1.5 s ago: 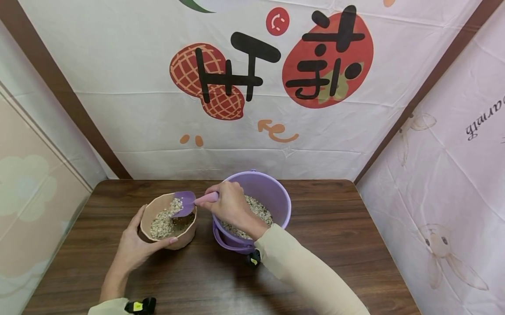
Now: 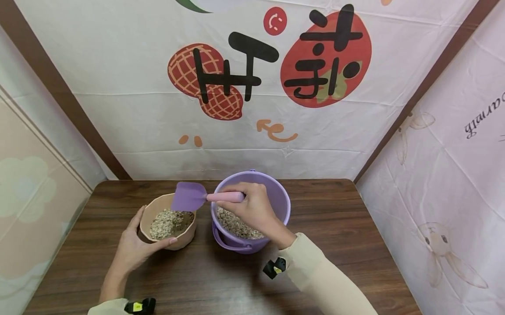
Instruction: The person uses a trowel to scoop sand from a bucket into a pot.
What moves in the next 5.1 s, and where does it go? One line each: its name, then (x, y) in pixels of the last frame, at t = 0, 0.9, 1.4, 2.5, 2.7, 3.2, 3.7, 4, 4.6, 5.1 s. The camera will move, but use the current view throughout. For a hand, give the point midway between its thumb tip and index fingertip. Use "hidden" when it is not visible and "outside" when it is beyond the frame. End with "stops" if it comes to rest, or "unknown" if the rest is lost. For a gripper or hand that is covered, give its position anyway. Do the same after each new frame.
purple trowel with pink handle: (205, 198) (244, 195) (263, 199) (275, 203) (274, 203) (273, 204) (272, 212) (270, 217) (264, 221) (257, 215)
right hand: (209, 199) (251, 198) (271, 202) (281, 206) (280, 206) (279, 207) (276, 212) (271, 216) (266, 217) (259, 214)

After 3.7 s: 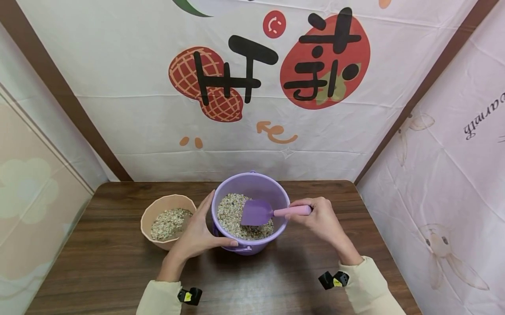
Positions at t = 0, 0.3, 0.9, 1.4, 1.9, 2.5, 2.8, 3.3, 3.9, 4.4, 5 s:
purple trowel with pink handle: (272, 214) (270, 218) (264, 222) (257, 217) (255, 214) (257, 208) (261, 205) (264, 205) (264, 205) (264, 205) (261, 202)
right hand: (276, 213) (271, 217) (266, 218) (259, 215) (258, 214) (261, 209) (267, 207) stops

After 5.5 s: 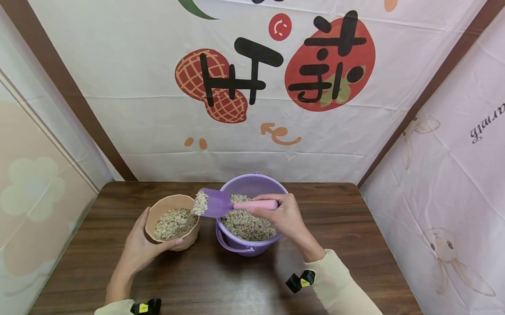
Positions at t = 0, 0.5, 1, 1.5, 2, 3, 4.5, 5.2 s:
purple trowel with pink handle: (232, 206) (210, 211) (201, 214) (199, 217) (200, 216) (204, 206) (266, 201) (277, 207)
right hand: (240, 207) (214, 209) (202, 212) (199, 214) (199, 214) (204, 208) (273, 203) (283, 209)

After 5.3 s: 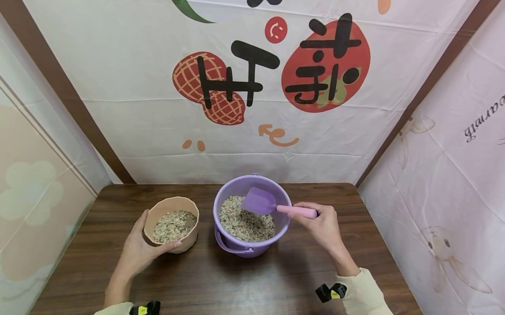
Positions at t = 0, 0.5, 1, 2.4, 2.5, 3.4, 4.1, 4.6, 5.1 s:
purple trowel with pink handle: (275, 208) (275, 208) (276, 209) (270, 218) (269, 218) (262, 213) (256, 211) (255, 210) (261, 207)
left hand: (151, 224) (160, 216) (202, 216) (217, 216) (217, 216) unknown
right hand: (281, 210) (280, 211) (281, 211) (268, 216) (268, 215) (261, 210) (257, 210) (259, 210) (267, 207)

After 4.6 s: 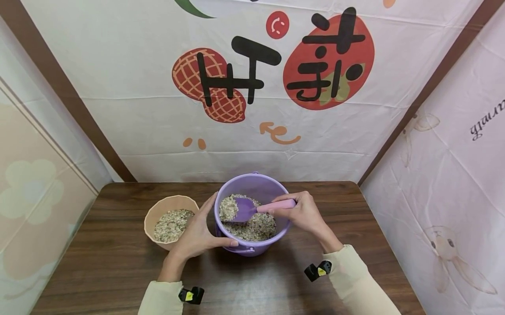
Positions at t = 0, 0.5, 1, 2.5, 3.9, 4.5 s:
purple trowel with pink handle: (256, 209) (262, 206) (273, 201) (269, 199) (254, 197) (222, 199)
right hand: (260, 209) (268, 206) (281, 204) (277, 202) (262, 201) (230, 200)

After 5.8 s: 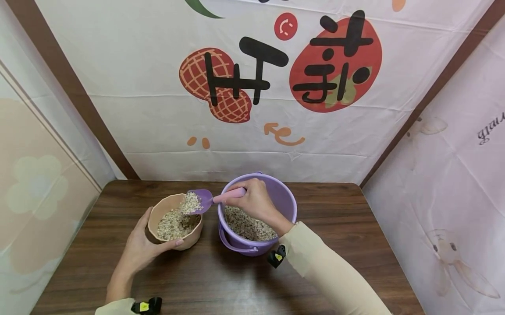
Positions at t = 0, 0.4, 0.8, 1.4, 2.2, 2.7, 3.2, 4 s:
purple trowel with pink handle: (213, 199) (213, 200) (215, 203) (215, 203) (223, 197) (244, 194) (267, 199) (275, 207)
right hand: (212, 198) (212, 198) (210, 201) (209, 204) (226, 198) (250, 198) (274, 202) (282, 209)

